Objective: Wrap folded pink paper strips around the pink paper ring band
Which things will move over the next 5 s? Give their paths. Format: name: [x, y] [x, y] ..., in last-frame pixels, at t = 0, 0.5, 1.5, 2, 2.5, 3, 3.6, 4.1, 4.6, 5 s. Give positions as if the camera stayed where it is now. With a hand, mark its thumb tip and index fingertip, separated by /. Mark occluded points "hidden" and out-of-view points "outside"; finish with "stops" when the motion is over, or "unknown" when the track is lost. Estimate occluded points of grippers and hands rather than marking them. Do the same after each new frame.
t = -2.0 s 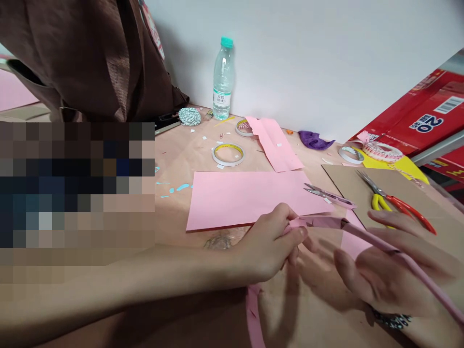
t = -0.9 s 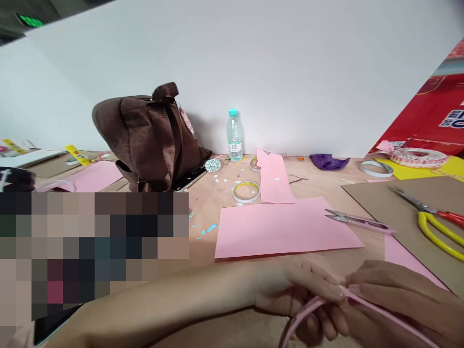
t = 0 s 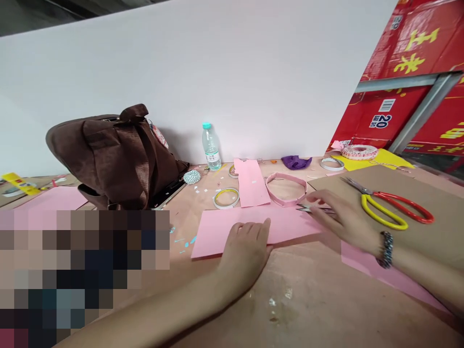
long pink paper sheet: [257, 225] [254, 262] [264, 254] [265, 260] [273, 261] [273, 250] [269, 245] [259, 253] [269, 264] [294, 278]
left hand: [268, 243]/[268, 223] [254, 302]/[247, 302] outside/[272, 279] outside/[210, 277] outside/[188, 286] outside/[184, 290] outside/[185, 288] outside/[185, 287] outside/[193, 284] [242, 305]/[226, 327]
right hand: [313, 205]/[307, 199] [313, 289]/[311, 300] outside/[266, 287] outside/[308, 281] [252, 333]/[238, 330] [191, 324]/[193, 318] [223, 301]/[233, 307] [320, 285]/[298, 287] [337, 305]/[317, 298] outside/[271, 340]

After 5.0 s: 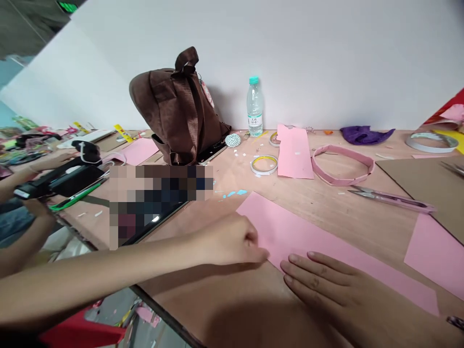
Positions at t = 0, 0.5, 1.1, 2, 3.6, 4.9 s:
long pink paper sheet: [319, 249] [322, 250] [315, 250] [321, 227] [308, 230] [309, 232]
left hand: [263, 251]/[246, 261] [251, 248]/[242, 250] [233, 228]/[221, 229] [288, 188]/[293, 177] [282, 176]/[290, 168] [262, 212]/[265, 207]
right hand: outside/[285, 285] [321, 317]/[287, 290] [322, 318]/[288, 287] [276, 234]/[277, 233] [309, 320]/[309, 305] [303, 314]/[283, 255]

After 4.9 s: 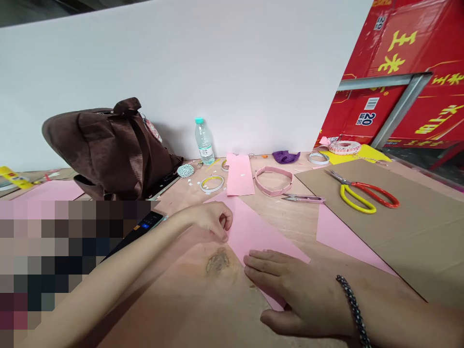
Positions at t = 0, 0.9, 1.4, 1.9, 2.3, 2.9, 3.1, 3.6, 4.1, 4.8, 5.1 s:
long pink paper sheet: [261, 244] [264, 239] [268, 225] [274, 231] [276, 252] [275, 254] [276, 256] [274, 243] [272, 251] [274, 235] [295, 222]
left hand: [222, 239]/[225, 232] [221, 195]/[222, 196] [255, 213]/[262, 198] [258, 208]/[263, 196] [262, 217]/[268, 205] [255, 221]/[250, 211] [256, 221]/[252, 213] [252, 205]/[250, 205] [256, 203]/[252, 190] [262, 184]/[262, 191] [267, 185]/[260, 192]
right hand: [264, 323]/[242, 273] [273, 321]/[251, 277] [243, 235]/[244, 244] [279, 275]/[274, 284] [311, 310]/[293, 303] [270, 222]/[264, 218] [265, 217]/[259, 216] [259, 201]/[258, 204] [256, 193]/[255, 196] [265, 188]/[267, 195] [264, 183]/[268, 192]

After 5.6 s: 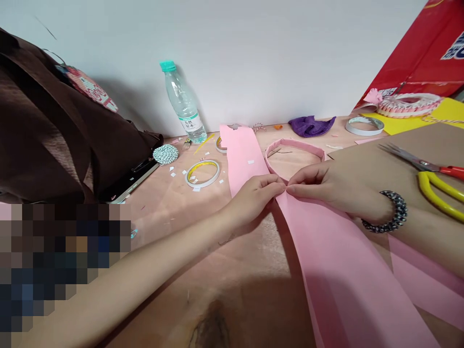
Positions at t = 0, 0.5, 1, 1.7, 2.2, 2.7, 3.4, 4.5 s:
long pink paper sheet: [344, 271] [340, 274] outside outside outside outside outside outside
left hand: [289, 188]/[285, 199] [287, 187]/[283, 193] [266, 307]/[286, 257] [259, 300]/[267, 234] [256, 308]/[264, 238] unknown
right hand: [286, 189]/[289, 199] [287, 184]/[285, 189] [302, 288]/[284, 233] [293, 285]/[271, 218] [290, 285]/[271, 218] [286, 286]/[272, 218] [296, 285]/[273, 218] [291, 279]/[274, 225]

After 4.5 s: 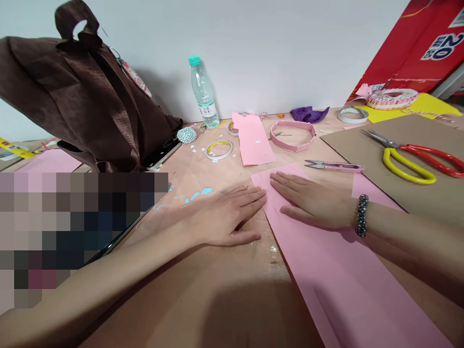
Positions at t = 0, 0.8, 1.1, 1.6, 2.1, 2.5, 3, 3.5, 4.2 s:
long pink paper sheet: [330, 251] [324, 253] [329, 253] [329, 242] [328, 245] [334, 251] [323, 245] [329, 244] [314, 223]
narrow pink paper strip: hidden hidden hidden hidden [276, 225] [283, 227] [283, 232] [286, 236] [279, 221]
left hand: [261, 239]/[270, 203] [263, 240]/[270, 202] [263, 239]/[278, 203] [264, 242]/[278, 214] [264, 240]/[272, 216] [263, 239]/[276, 214] [279, 297]/[282, 228] [282, 300]/[283, 228] [286, 316]/[292, 247]
right hand: [282, 208]/[272, 181] [280, 210]/[274, 182] [281, 206]/[274, 181] [280, 201]/[272, 181] [280, 206]/[266, 188] [283, 206]/[270, 188] [278, 206]/[266, 186] [284, 206]/[274, 186] [289, 216]/[275, 194]

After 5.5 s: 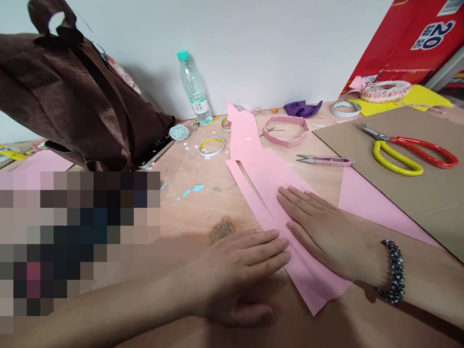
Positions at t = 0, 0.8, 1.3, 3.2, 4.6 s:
long pink paper sheet: [294, 213] [291, 208] [294, 201] [273, 234] [273, 234]
narrow pink paper strip: [266, 222] [266, 215] [266, 221] [190, 269] outside
pink thread snips: [325, 159] [325, 159] [325, 159] [312, 231] [330, 298]
white tape roll with yellow core: [212, 147] [212, 147] [212, 147] [212, 147] [244, 272]
left hand: [272, 318]/[294, 260] [281, 335]/[300, 276] outside/[306, 286] [193, 322]/[215, 265] [250, 330]/[210, 240]
right hand: [291, 223]/[278, 197] [290, 220]/[275, 195] [296, 239]/[278, 212] [308, 228]/[301, 218] [238, 334]/[202, 347]

